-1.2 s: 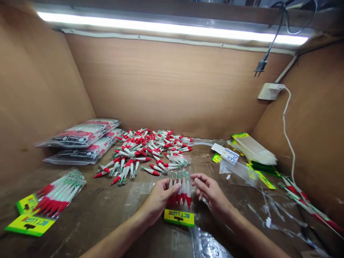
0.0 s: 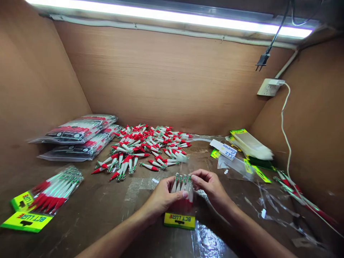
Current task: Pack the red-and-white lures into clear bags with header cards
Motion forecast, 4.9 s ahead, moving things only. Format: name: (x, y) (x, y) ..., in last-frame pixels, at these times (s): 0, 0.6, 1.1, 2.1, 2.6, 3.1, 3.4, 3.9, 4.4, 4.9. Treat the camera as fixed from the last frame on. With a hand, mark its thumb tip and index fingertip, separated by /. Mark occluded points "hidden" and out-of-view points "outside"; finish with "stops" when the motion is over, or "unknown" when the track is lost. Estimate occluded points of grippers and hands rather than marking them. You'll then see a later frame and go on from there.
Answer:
clear bag of lures with yellow header: (181, 201) (182, 211) (187, 211) (180, 214) (175, 222) (175, 226) (175, 230) (176, 222) (179, 211) (179, 215)
thin clear peel-off strip: hidden hidden hidden hidden hidden hidden (180, 170) (197, 167) hidden hidden
left hand: (189, 192)/(189, 183) (182, 180)/(184, 190) (192, 198)/(192, 196) (182, 180)/(184, 182) (180, 183)/(184, 182) (180, 187)/(184, 181) (182, 190)/(185, 179) (182, 186)/(183, 178) (179, 179)/(181, 178) (178, 182)/(180, 184)
right hand: (193, 177)/(190, 177) (188, 182)/(188, 186) (193, 176)/(197, 184) (194, 177)/(193, 167) (180, 176)/(178, 181) (178, 176)/(178, 180) (185, 172)/(182, 171) (204, 159)/(203, 163) unknown

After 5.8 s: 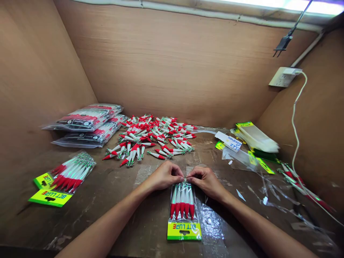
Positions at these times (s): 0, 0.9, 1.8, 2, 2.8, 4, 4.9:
clear bag of lures with yellow header: (183, 207) (181, 218) (189, 228) (188, 233) (178, 250) (206, 187) (119, 201)
left hand: (186, 181)/(185, 180) (184, 180)/(185, 181) (180, 190)/(178, 194) (179, 191)/(177, 194) (167, 199)/(164, 201) (185, 162)/(181, 164) (134, 166)/(129, 151)
right hand: (189, 178)/(187, 180) (188, 182)/(189, 183) (198, 196)/(190, 194) (198, 198)/(190, 197) (206, 213)/(189, 203) (198, 179)/(202, 187) (201, 185)/(195, 174)

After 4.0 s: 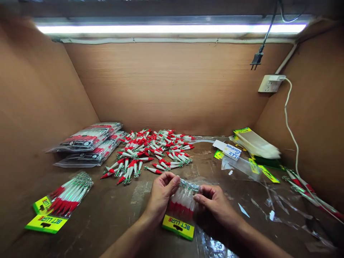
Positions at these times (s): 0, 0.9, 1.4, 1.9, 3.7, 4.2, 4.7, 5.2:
clear bag of lures with yellow header: (182, 209) (123, 205) (94, 203) (56, 201) stops
white card sleeve with blue lettering: (227, 150) (227, 150) (227, 150) (227, 149) (157, 169) (184, 209) (180, 198) (174, 193)
red-and-white lure: hidden hidden hidden hidden hidden (204, 161) (201, 170) (185, 189)
left hand: (179, 177)/(176, 179) (129, 184)/(125, 169) unknown
right hand: (194, 195)/(199, 204) (198, 201)/(193, 189) (228, 182)/(221, 171) (241, 155)/(240, 156) unknown

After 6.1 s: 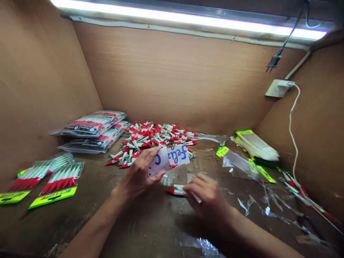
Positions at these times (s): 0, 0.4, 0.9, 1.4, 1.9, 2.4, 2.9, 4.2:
white card sleeve with blue lettering: (168, 159) (172, 168) (183, 191) (181, 190) (177, 190) (176, 192) (180, 195) (182, 191)
red-and-white lure: (180, 177) (176, 176) (188, 201) (189, 196) (188, 200) (187, 203) hidden (189, 199)
red-and-white lure: (176, 191) (187, 187) (201, 172) (194, 186) (188, 198) hidden hidden (189, 193)
red-and-white lure: (148, 156) (148, 156) (148, 156) (148, 156) (148, 156) (148, 156) (144, 158) (198, 183)
left hand: (162, 170)/(162, 148) (165, 179)/(168, 155) (174, 202)/(184, 176) (172, 204)/(181, 176) (173, 205)/(181, 177) (172, 209)/(180, 178) (173, 213)/(181, 179) (173, 206)/(182, 178)
right hand: (186, 190)/(183, 189) (189, 189)/(181, 181) (211, 170)/(210, 174) (200, 185)/(200, 185) (191, 195)/(188, 198) (188, 195)/(185, 198) (157, 161)/(149, 163) (207, 185)/(205, 184)

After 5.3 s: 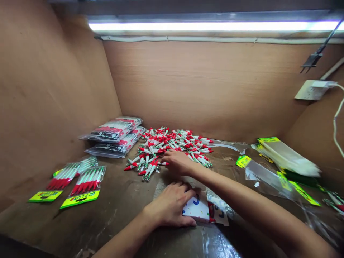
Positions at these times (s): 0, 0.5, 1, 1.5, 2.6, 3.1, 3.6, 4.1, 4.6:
white card sleeve with blue lettering: (203, 208) (203, 211) (202, 206) (202, 204) (201, 204) stops
red-and-white lure: (212, 220) (209, 222) (211, 219) (214, 217) (214, 216) (211, 215) stops
red-and-white lure: (211, 214) (210, 215) (210, 210) (211, 208) (211, 208) (208, 208) stops
red-and-white lure: (211, 206) (210, 208) (209, 203) (209, 201) (209, 201) (206, 202) stops
red-and-white lure: hidden hidden hidden (220, 176) (211, 194) (206, 197) stops
red-and-white lure: hidden hidden hidden (247, 191) (264, 195) (264, 195) (258, 192) (246, 171) (220, 193)
left hand: (196, 228)/(201, 192) (197, 229)/(196, 199) (193, 225)/(202, 190) (195, 220)/(203, 189) (194, 219)/(201, 187) (194, 216)/(203, 190) (194, 215)/(203, 189) (194, 216)/(204, 188) (194, 219)/(201, 186)
right hand: (167, 166)/(163, 165) (150, 170)/(149, 168) (215, 165)/(212, 163) (232, 171)/(221, 165) (214, 197)/(210, 196) (209, 198)/(204, 195) (261, 189)/(256, 190) (248, 174)/(239, 165) (231, 196)/(226, 193)

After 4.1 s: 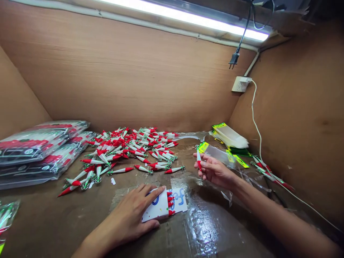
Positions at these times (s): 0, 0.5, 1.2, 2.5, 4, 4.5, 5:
red-and-white lure: (199, 161) (181, 187) (168, 189) (169, 188) hidden (171, 189) (171, 189)
empty clear bag with yellow header: (216, 154) (216, 154) (216, 154) (211, 152) (183, 181) (173, 170) (137, 167)
left hand: (156, 222)/(165, 188) (157, 225)/(163, 187) (158, 222)/(162, 187) (160, 215)/(164, 184) (184, 185)/(181, 176) (166, 170)/(164, 171) (137, 169)/(135, 165)
right hand: (201, 163)/(195, 156) (191, 186)/(187, 185) (171, 190)/(169, 188) (213, 157)/(213, 157) (193, 182)/(191, 180) (196, 169)/(194, 174) (184, 197)/(181, 189)

